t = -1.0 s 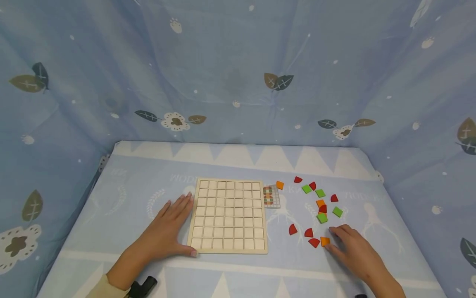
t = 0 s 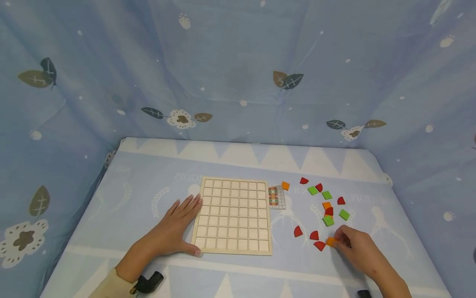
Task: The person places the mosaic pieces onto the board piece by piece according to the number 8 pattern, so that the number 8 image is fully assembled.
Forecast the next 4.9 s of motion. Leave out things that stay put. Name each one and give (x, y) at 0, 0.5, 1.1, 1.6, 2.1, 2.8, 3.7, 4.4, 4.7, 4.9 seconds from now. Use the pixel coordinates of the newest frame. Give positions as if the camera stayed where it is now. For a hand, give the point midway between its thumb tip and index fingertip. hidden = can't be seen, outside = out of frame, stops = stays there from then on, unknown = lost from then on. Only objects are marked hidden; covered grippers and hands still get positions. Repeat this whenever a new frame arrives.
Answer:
orange square tile: (331, 242) (282, 199) (243, 179) (236, 183) stops
red quarter-circle tile: (304, 180) (304, 180) (304, 180) (304, 180) (304, 180) (304, 180) (302, 180) (298, 177) (281, 172) (267, 174)
right hand: (332, 243) (283, 201) (244, 179) (236, 182) (234, 183) (250, 174) (304, 183) (299, 174) (281, 169) (266, 171)

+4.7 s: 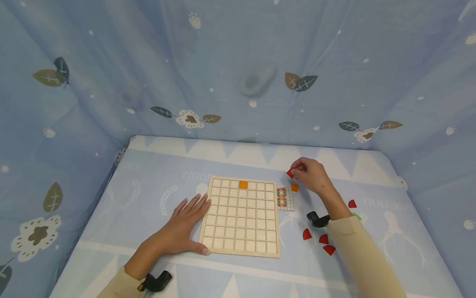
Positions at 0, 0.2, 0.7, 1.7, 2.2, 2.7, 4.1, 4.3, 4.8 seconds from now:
red quarter-circle tile: (290, 174) (276, 175) (253, 183) stops
green square tile: (322, 193) (322, 193) (322, 193) (322, 193) (322, 193) (322, 193) (320, 193) (319, 193) (300, 184)
right hand: (291, 171) (275, 172) (252, 179) (247, 184) (273, 174) (312, 181) (321, 193) (321, 191) (301, 183)

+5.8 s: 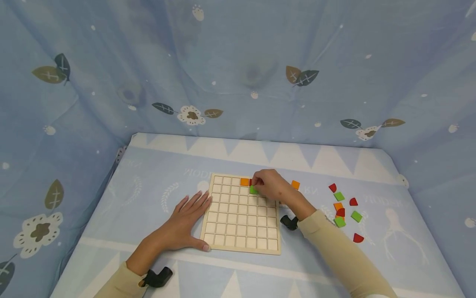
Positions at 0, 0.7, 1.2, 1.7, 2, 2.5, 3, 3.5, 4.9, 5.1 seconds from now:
green square tile: (340, 222) (340, 222) hidden hidden hidden (344, 217) (348, 218) (348, 220) stops
red quarter-circle tile: (325, 236) (325, 236) (325, 236) (325, 236) (325, 236) (325, 236) (325, 236) (325, 236) (318, 226) (315, 221)
right hand: (251, 187) (252, 190) (281, 188) (307, 214) (314, 229) (335, 221) (341, 222) (341, 223) (317, 231) (313, 227)

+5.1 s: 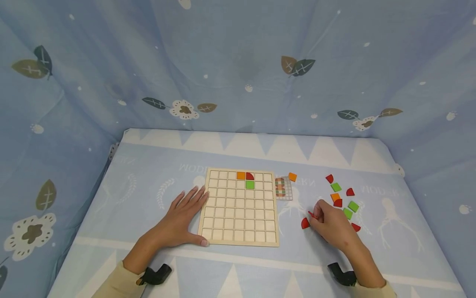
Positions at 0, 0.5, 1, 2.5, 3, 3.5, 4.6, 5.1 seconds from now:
red quarter-circle tile: (312, 214) (279, 204) (280, 204) (250, 195) stops
right hand: (310, 220) (278, 209) (277, 208) (253, 195) (249, 199) (250, 195) (324, 218) (335, 201)

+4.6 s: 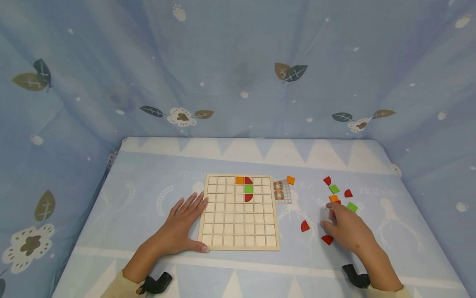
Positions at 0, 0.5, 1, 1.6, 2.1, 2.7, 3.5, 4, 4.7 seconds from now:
orange square tile: (333, 199) (333, 198) (330, 203) (280, 195) (240, 195) stops
right hand: (322, 219) (332, 202) (328, 206) (281, 195) (238, 193) (236, 196) (283, 194) (328, 197) (302, 229)

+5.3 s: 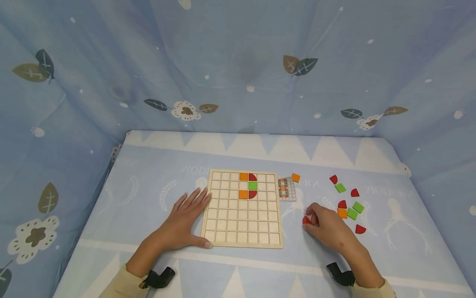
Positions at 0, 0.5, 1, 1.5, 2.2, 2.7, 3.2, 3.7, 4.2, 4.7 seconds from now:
red quarter-circle tile: (306, 220) (308, 224) (269, 201) (233, 192) stops
right hand: (302, 224) (305, 223) (266, 200) (229, 189) (231, 194) (264, 196) (302, 220) (320, 237) (329, 243) (327, 242)

